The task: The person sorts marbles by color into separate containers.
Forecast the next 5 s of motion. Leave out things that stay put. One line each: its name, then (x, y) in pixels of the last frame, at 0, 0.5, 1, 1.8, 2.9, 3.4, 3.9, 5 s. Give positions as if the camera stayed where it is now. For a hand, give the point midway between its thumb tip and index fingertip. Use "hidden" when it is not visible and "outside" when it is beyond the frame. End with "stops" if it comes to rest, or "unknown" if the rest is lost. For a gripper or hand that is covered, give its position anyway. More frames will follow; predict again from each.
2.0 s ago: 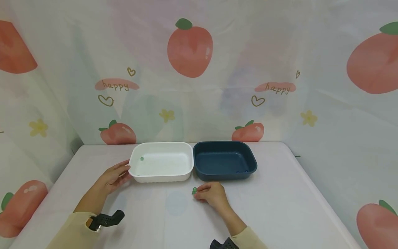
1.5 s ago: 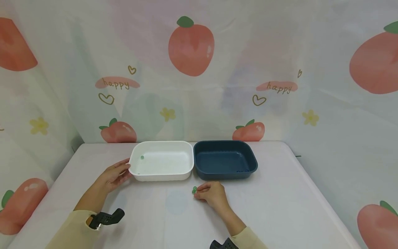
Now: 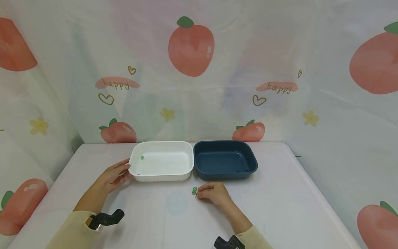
green glass marble: (197, 194) (199, 192) (197, 185) (188, 171) (163, 167) stops
right hand: (204, 192) (206, 189) (205, 182) (197, 169) (192, 167) (198, 175) (205, 183) (203, 184)

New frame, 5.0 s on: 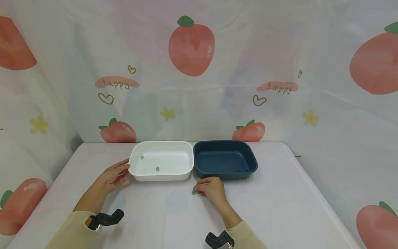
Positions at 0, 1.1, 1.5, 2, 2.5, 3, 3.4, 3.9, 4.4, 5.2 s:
green glass marble: (195, 189) (195, 188) (197, 189) (196, 187) (192, 182) (188, 172) (187, 168) (149, 162) stops
right hand: (203, 184) (204, 185) (205, 185) (204, 184) (200, 178) (197, 169) (195, 164) (194, 164) (195, 168) (203, 182)

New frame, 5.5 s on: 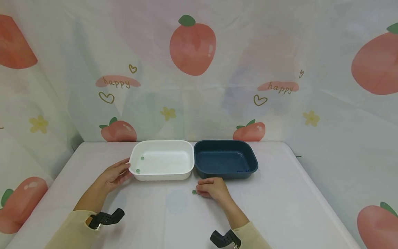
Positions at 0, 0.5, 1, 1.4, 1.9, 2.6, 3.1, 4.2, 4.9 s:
green glass marble: (194, 192) (194, 192) (193, 192) (193, 192) (194, 192) (194, 191) (190, 187) (187, 168) (146, 168)
right hand: (204, 184) (203, 187) (201, 188) (201, 189) (201, 189) (201, 187) (198, 184) (194, 164) (190, 163)

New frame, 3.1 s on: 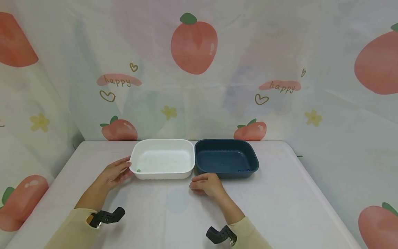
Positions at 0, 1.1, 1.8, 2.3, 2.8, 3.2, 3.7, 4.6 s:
green glass marble: (191, 187) (188, 167) (147, 167) stops
left hand: (140, 160) (139, 161) (140, 161) (139, 161) (140, 161) (139, 161) (138, 161) (154, 145)
right hand: (198, 183) (195, 163) (191, 162) (194, 163) (198, 163) (201, 161) (210, 157) (222, 148)

